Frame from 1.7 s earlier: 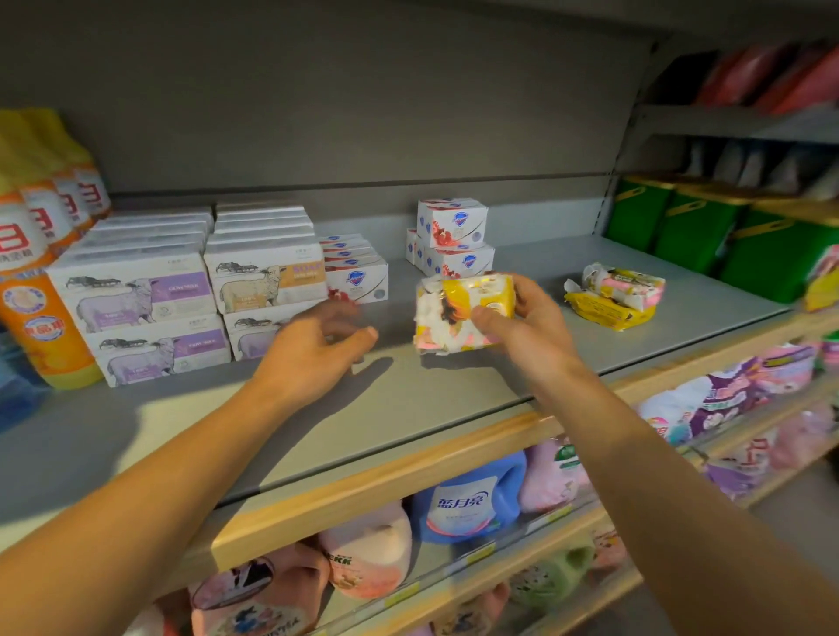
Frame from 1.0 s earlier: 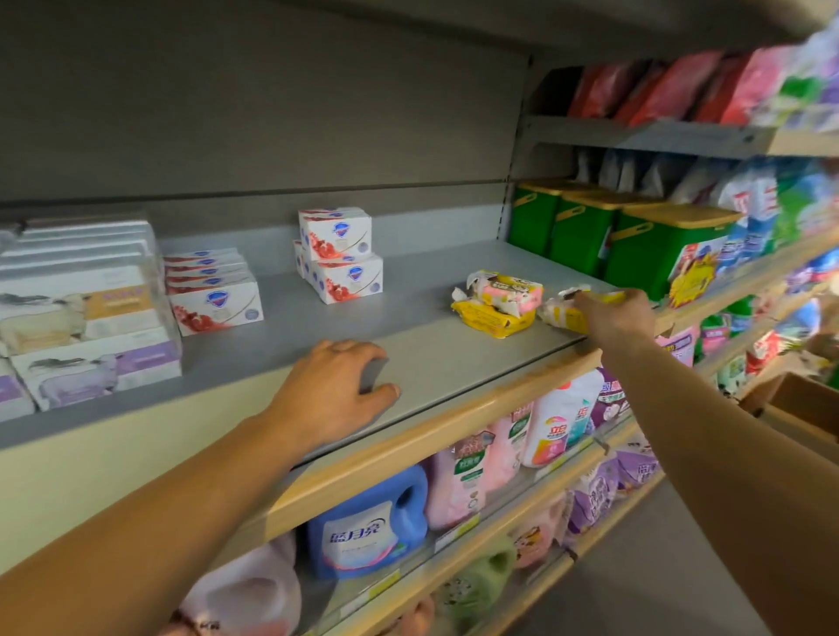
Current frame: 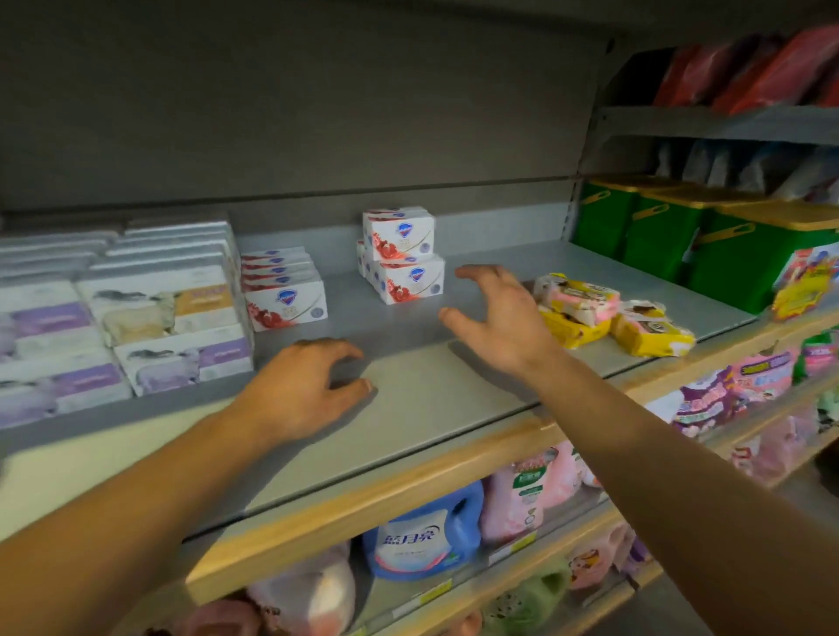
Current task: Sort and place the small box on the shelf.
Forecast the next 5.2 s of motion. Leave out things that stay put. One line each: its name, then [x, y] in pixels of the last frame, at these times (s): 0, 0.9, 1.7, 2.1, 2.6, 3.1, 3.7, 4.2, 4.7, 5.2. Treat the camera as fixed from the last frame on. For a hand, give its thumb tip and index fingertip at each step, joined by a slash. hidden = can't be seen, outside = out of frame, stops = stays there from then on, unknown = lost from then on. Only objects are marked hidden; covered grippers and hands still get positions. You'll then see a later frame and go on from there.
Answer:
white and red soap box: [412, 281] [387, 296] [302, 343] [313, 331] [301, 335] [302, 345] [292, 346] [287, 353] [288, 375] [253, 369]
left hand: [373, 381]/[364, 356] [337, 373]/[332, 343] [290, 318]/[297, 332] [315, 341]/[311, 314] [298, 319]/[297, 327] [300, 320]/[295, 290] [309, 354]/[304, 298] [305, 347]/[297, 299] [305, 363]/[288, 319] [264, 413]/[257, 401]
right hand: [443, 311]/[458, 270] [396, 304]/[408, 284] [339, 368]/[347, 300] [370, 303]/[362, 328] [385, 290]/[360, 328] [358, 349]/[360, 302] [352, 356]/[355, 310] [358, 340]/[361, 301] [357, 355]/[354, 307] [346, 346]/[334, 308]

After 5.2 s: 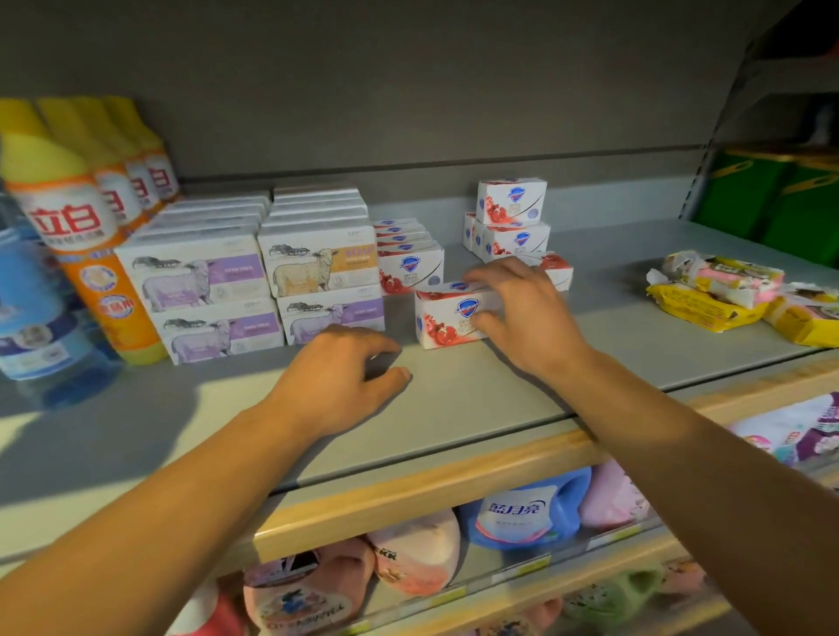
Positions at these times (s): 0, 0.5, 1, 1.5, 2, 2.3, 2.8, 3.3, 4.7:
white and red soap box: [455, 315] [403, 281] [404, 270] stops
white and red soap box: [548, 270] [548, 270] [519, 273] [474, 321] [396, 326] [402, 313] [392, 328] [413, 327] [421, 299]
left hand: [411, 368]/[396, 358] [408, 363]/[384, 364] [405, 365]/[384, 364] [399, 341]/[393, 325] [373, 318]/[364, 288] [382, 330]/[377, 275] [363, 299]/[366, 293] [390, 330]/[394, 303] [404, 376]/[397, 367]
right hand: [477, 313]/[467, 274] [424, 280]/[420, 247] [514, 270]/[534, 247] [494, 353]/[491, 290] [416, 362]/[419, 277] [435, 337]/[441, 291] [428, 329]/[451, 266] [472, 295]/[451, 312] [446, 302]/[444, 260]

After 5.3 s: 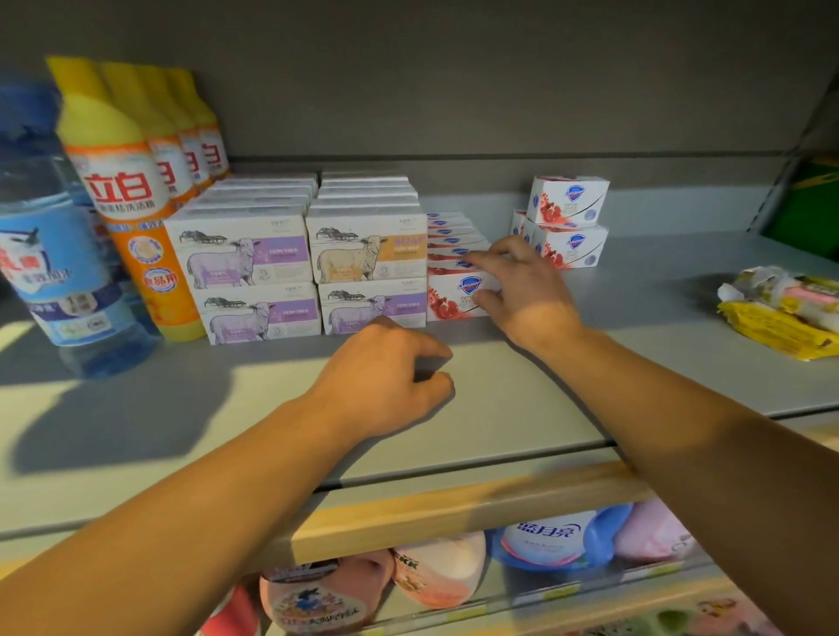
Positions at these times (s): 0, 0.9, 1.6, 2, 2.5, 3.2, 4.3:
white and red soap box: [463, 291] [473, 274] stops
white and red soap box: [573, 245] [561, 244] [541, 271] [451, 323] [454, 309] [462, 293] [502, 273]
left hand: [450, 377]/[449, 354] [431, 343]/[434, 338] [444, 316]/[435, 301] [425, 306]/[429, 306] [428, 319]/[438, 292] [424, 308]/[433, 295] [433, 337]/[429, 304]
right hand: [476, 289]/[470, 248] [550, 249]/[593, 228] [569, 259]/[572, 249] [480, 306]/[487, 283] [502, 294]/[486, 314] [514, 286]/[493, 281] [523, 284]/[535, 233]

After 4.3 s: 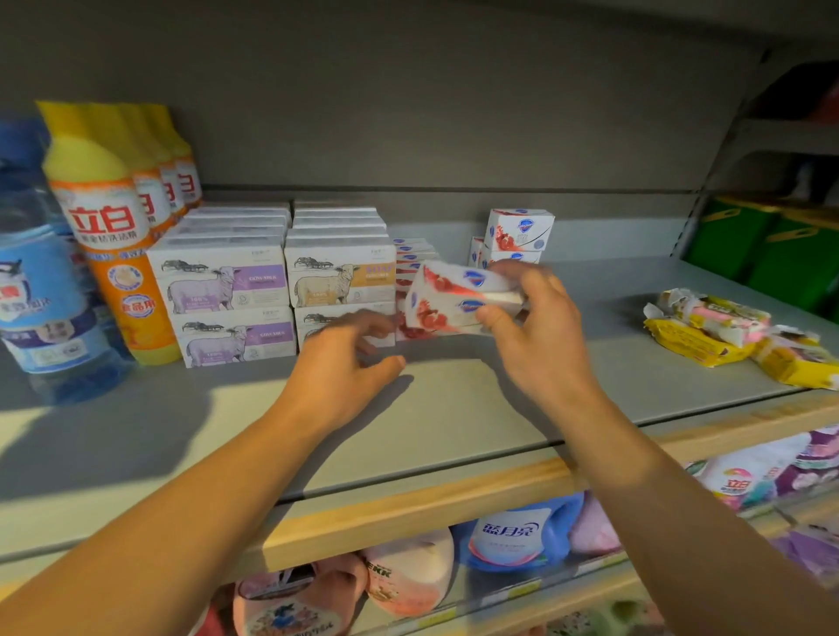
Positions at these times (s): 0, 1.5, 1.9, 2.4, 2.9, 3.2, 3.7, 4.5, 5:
white and red soap box: [461, 299] [420, 235] stops
white and red soap box: [520, 231] [511, 231] [513, 237] [437, 323] [407, 338] [424, 322] [427, 333] [435, 327] [463, 259]
left hand: [402, 355]/[398, 326] [384, 349]/[392, 340] [389, 348]/[391, 340] [404, 318]/[401, 305] [373, 312]/[380, 317] [378, 296]/[388, 325] [386, 313]/[393, 334] [413, 343]/[409, 297] [429, 391]/[408, 377]
right hand: [479, 307]/[488, 264] [506, 254]/[516, 205] [517, 245]/[524, 216] [431, 334]/[424, 278] [434, 366]/[440, 299] [460, 312]/[444, 330] [459, 332]/[450, 308] [446, 345]/[451, 300] [481, 263]/[481, 229]

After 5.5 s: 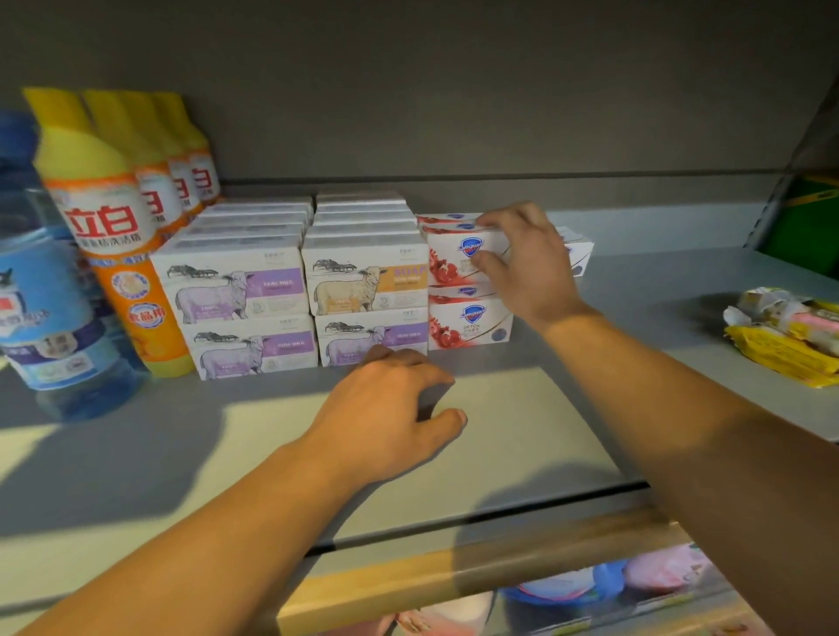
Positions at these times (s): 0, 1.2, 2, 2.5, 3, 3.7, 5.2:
white and red soap box: [465, 254] [456, 219] stops
white and red soap box: [575, 253] [545, 260] [451, 384] [448, 358] [431, 367] [455, 363] [477, 266]
left hand: [463, 412]/[452, 376] [419, 365]/[424, 360] [423, 343]/[428, 339] [410, 321]/[421, 327] [377, 291]/[403, 352] [426, 353]/[422, 297] [442, 403]/[439, 371]
right hand: [477, 250]/[481, 218] [558, 273]/[555, 236] [455, 363]/[461, 314] [492, 332]/[481, 337] [488, 328]/[467, 373] [486, 359]/[488, 311] [488, 260]/[499, 215]

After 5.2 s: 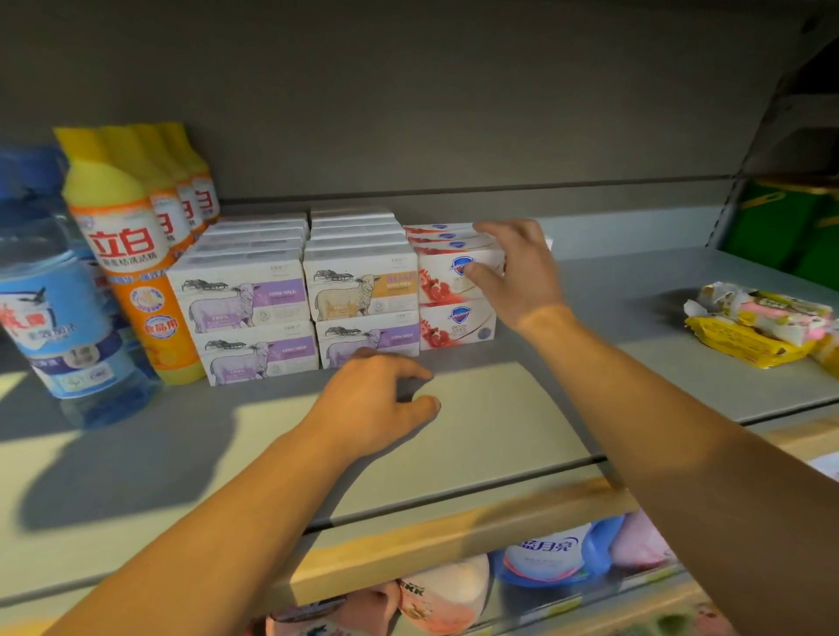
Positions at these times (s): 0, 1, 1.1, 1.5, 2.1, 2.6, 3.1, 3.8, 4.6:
white and red soap box: [547, 244] [547, 244] [547, 244] [547, 244] [513, 246] hidden hidden hidden hidden
left hand: [435, 396]/[431, 368] [435, 396]/[432, 369] [433, 392]/[432, 367] [398, 356]/[407, 345] [406, 350]/[408, 352] [418, 336]/[424, 334] [405, 328]/[407, 338] [411, 321]/[411, 348] [435, 378]/[441, 322]
right hand: [470, 266]/[478, 225] [455, 273]/[466, 230] [457, 274]/[473, 227] [516, 268]/[525, 240] [530, 265]/[521, 239] [533, 306]/[538, 274] [449, 392]/[464, 312] [487, 328]/[468, 374] [507, 312]/[478, 306]

